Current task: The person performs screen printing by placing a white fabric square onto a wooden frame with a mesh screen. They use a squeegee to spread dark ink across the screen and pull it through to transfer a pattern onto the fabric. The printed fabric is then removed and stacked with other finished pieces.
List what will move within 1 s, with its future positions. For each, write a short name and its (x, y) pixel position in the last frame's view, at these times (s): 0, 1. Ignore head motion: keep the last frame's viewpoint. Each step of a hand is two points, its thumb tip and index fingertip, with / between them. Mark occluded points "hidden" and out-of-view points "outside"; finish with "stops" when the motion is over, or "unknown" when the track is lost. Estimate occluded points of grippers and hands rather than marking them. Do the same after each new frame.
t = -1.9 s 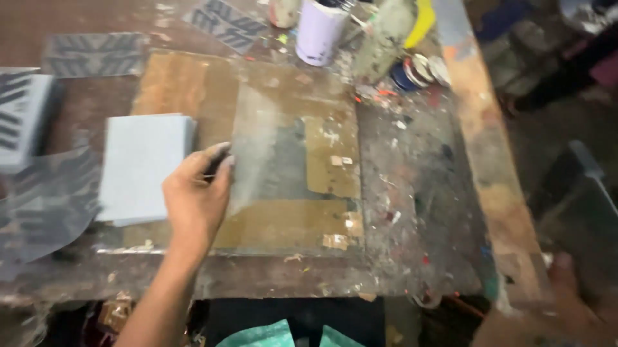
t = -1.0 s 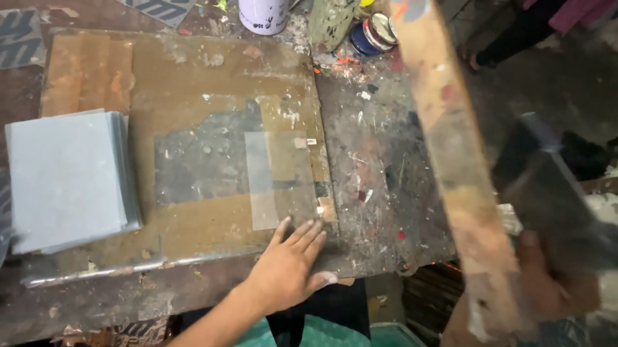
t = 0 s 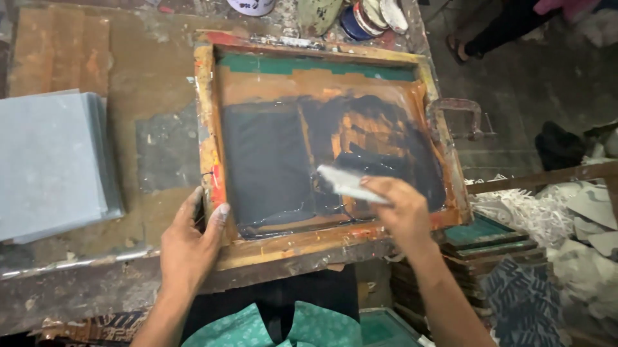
white squeegee: (352, 185) (260, 142)
left hand: (224, 208)/(201, 188) (252, 164)/(246, 143)
right hand: (368, 201)/(361, 185) (289, 159)/(272, 139)

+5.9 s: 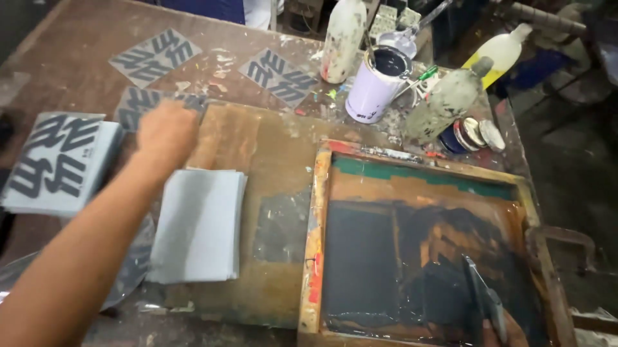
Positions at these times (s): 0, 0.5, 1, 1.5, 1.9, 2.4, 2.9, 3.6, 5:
white squeegee: hidden (489, 302) (518, 319) (540, 328) (556, 330) (557, 336) (543, 334) (524, 273) (509, 310)
paint-stained greenish plastic bottle: (444, 104) (444, 104) (455, 89) (450, 143) (431, 181) (443, 192) (490, 101) (465, 103) (465, 103)
left hand: (195, 125)/(194, 127) (387, 185)/(377, 168) (487, 121)/(468, 70) (477, 172)/(525, 151) (458, 232)/(498, 240) (460, 227)/(505, 230) (494, 132)/(507, 86) (428, 265)/(427, 214) (315, 264)/(315, 246)

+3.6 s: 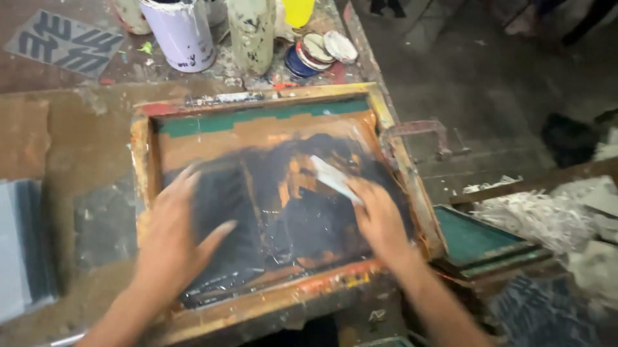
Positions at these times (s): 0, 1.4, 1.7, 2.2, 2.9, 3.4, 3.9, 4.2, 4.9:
white squeegee: (338, 180) (348, 217) (305, 162) (297, 171) (305, 216) (285, 221) (309, 197) (226, 172) (205, 270)
left hand: (229, 221)/(195, 172) (134, 272)/(134, 253) (130, 275)/(131, 255) (126, 279)/(131, 258) (137, 278)/(139, 257) (136, 276)/(136, 257) (137, 277)/(137, 258) stops
right hand: (356, 204)/(352, 184) (337, 221)/(347, 222) (314, 174)/(316, 171) (303, 187)/(310, 183) (290, 215)/(313, 222) (305, 214)/(288, 212) (312, 212)/(318, 200) (228, 189)/(242, 179) (239, 269)/(210, 258)

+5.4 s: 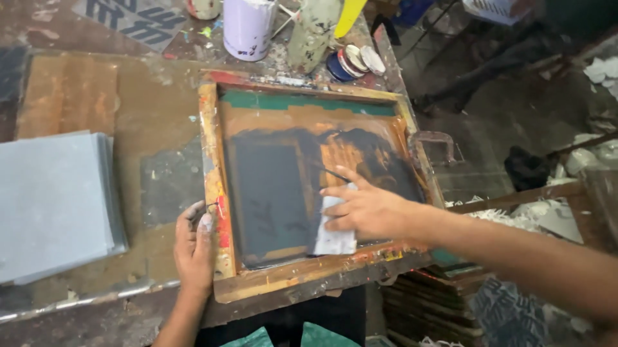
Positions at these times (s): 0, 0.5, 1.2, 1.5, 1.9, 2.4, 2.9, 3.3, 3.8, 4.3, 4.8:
white squeegee: (336, 227) (388, 197) (368, 184) (358, 160) (351, 168) (342, 145) (325, 177) (362, 187) (342, 180) (274, 153) (277, 257)
left hand: (206, 220)/(203, 204) (208, 217)/(205, 200) (208, 214)/(204, 200) (207, 214)/(203, 199) (207, 213)/(204, 199) (210, 211)/(206, 197) (208, 209)/(205, 195) (208, 208)/(206, 195) (204, 214)/(201, 201) stops
right hand: (352, 233)/(326, 231) (405, 199)/(380, 199) (360, 193)/(370, 192) (353, 154)/(352, 175) (344, 158)/(341, 177) (336, 142)/(332, 154) (350, 172)/(333, 167) (355, 189)/(357, 195) (367, 190)/(355, 172) (301, 163)/(290, 151) (308, 262)/(288, 248)

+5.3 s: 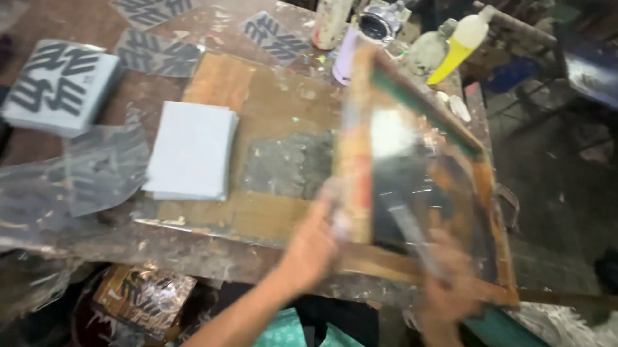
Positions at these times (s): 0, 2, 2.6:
wooden screen printing frame: (425, 183) (561, 253) (407, 207)
white squeegee: (413, 236) outside (402, 254)
left hand: (339, 232)/(335, 194) (390, 292)/(382, 245) (315, 216)/(311, 196)
right hand: (434, 257)/(441, 248) outside (423, 277)/(419, 256)

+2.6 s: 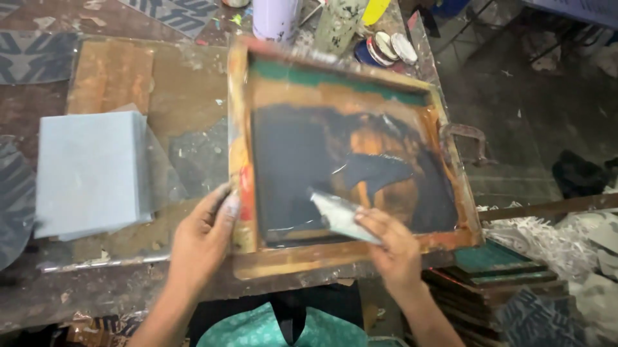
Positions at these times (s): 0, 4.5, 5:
translucent sheet: hidden (172, 79) (288, 161)
left hand: (238, 205)/(232, 181) (115, 54)/(111, 44) (281, 186)/(267, 164)

